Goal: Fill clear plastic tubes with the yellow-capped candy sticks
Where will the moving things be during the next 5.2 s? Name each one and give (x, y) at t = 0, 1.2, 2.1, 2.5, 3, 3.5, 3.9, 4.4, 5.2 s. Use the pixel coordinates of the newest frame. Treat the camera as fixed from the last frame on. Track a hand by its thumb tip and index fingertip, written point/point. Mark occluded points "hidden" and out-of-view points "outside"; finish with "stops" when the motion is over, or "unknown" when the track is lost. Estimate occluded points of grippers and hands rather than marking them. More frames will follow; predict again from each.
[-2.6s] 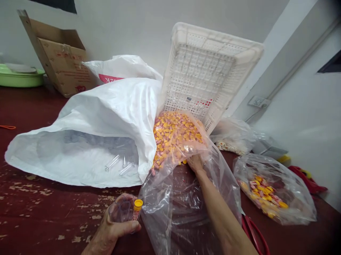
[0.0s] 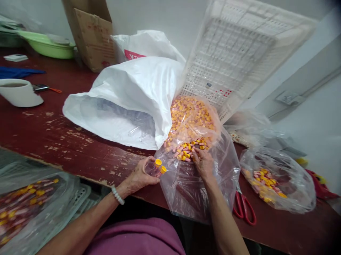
bunch of clear plastic tubes: (155, 168) (155, 166) (156, 160) (153, 163) (150, 157) (162, 168) (158, 169) stops
yellow-capped candy stick: hidden hidden hidden hidden (183, 156) (171, 153) (159, 161) hidden hidden
left hand: (160, 181)/(159, 166) (164, 178)/(160, 166) (161, 171)/(161, 157) (160, 174)/(160, 159) (159, 166)/(154, 154) (163, 179)/(166, 164) (165, 179)/(165, 169) (160, 176)/(160, 165) (161, 177)/(161, 168)
right hand: (194, 151)/(193, 149) (171, 172)/(162, 163) (151, 180)/(156, 165) (151, 180)/(154, 162) (179, 159)/(180, 151) (176, 154)/(176, 150) (162, 170)/(158, 165) (192, 154)/(198, 155) (171, 170)/(159, 165)

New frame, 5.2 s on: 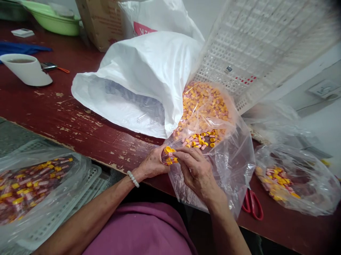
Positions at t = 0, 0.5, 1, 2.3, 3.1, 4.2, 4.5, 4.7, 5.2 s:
bunch of clear plastic tubes: (169, 157) (170, 159) (166, 154) (41, 172) outside hidden hidden hidden hidden
left hand: (170, 166)/(171, 158) (169, 168)/(171, 161) (169, 167)/(172, 155) (58, 166)/(59, 164) (10, 150)/(3, 150) (137, 111)/(140, 109) (146, 110)/(151, 107) (144, 105)/(147, 102) (151, 110)/(151, 109)
right hand: (182, 162)/(170, 155) (181, 130)/(185, 118) (184, 127)/(185, 118) (99, 167)/(100, 143) (108, 161)/(101, 153) (159, 116)/(160, 112) (153, 120)/(155, 115) (154, 120)/(155, 118) (155, 117)/(158, 112)

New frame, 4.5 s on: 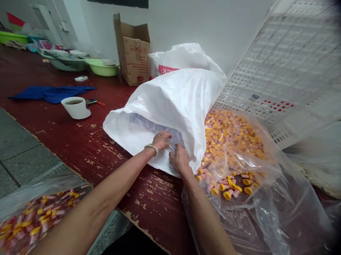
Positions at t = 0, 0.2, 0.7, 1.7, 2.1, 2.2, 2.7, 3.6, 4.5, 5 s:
bunch of clear plastic tubes: hidden hidden hidden (167, 168) (172, 175) (170, 176) (174, 178) (181, 192) (199, 214) (197, 208)
yellow-capped candy stick: hidden hidden hidden hidden hidden hidden hidden hidden (210, 211) (203, 204)
left hand: (165, 142)/(171, 137) (164, 137)/(167, 133) (171, 142)/(170, 140) (174, 178)/(175, 160) (167, 181)/(174, 167) (169, 182)/(175, 165) (177, 189)/(178, 172) (191, 206)/(190, 191) (202, 230)/(207, 219) (201, 227)/(202, 210)
right hand: (172, 153)/(175, 147) (174, 153)/(175, 149) (175, 150)/(178, 143) (166, 171)/(172, 156) (169, 174)/(168, 169) (169, 174)/(168, 169) (191, 176)/(192, 169) (229, 198)/(226, 196) (232, 240)/(215, 214) (224, 221)/(214, 200)

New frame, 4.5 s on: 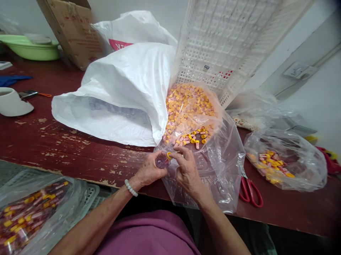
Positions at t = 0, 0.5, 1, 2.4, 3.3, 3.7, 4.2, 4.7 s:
right hand: (183, 167)/(170, 155) (181, 161)/(173, 149) (188, 143)/(189, 141) (177, 151)/(174, 150) (184, 132)/(182, 128) (185, 144)/(181, 143) (161, 157)/(158, 155) (155, 140)/(156, 128)

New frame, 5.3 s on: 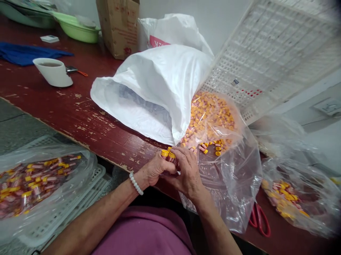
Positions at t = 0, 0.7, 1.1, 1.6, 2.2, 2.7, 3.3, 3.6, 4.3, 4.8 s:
bunch of clear plastic tubes: (168, 157) (145, 156) (85, 162) outside hidden hidden hidden hidden hidden hidden
left hand: (175, 172)/(176, 165) (149, 170)/(152, 161) (95, 169)/(95, 163) (20, 179)/(16, 182) (111, 110)/(117, 105) (155, 104)/(151, 99) (141, 116)/(148, 114) (138, 113)/(138, 109) (114, 120)/(120, 115) (137, 124)/(141, 126)
right hand: (164, 171)/(169, 150) (140, 172)/(149, 140) (107, 175)/(105, 147) (117, 165)/(112, 151) (157, 119)/(156, 114) (160, 116)/(164, 111) (157, 127)/(154, 120) (159, 121)/(159, 117) (147, 119)/(151, 117) (155, 117)/(156, 116)

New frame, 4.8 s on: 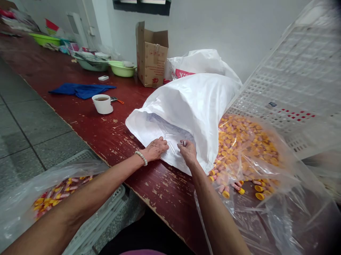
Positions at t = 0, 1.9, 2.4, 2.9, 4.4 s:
bunch of clear plastic tubes: hidden (181, 175) (185, 181) (204, 204) (191, 197)
yellow-capped candy stick: hidden hidden (238, 188) (235, 214) (196, 194)
left hand: (162, 150)/(166, 153) (180, 178)/(185, 167) (194, 192)/(193, 176) (214, 219)/(214, 204) (202, 213)/(198, 194)
right hand: (180, 144)/(181, 142) (177, 194)/(186, 166) (240, 189)/(238, 186) (238, 219)/(231, 204) (211, 181)/(209, 173)

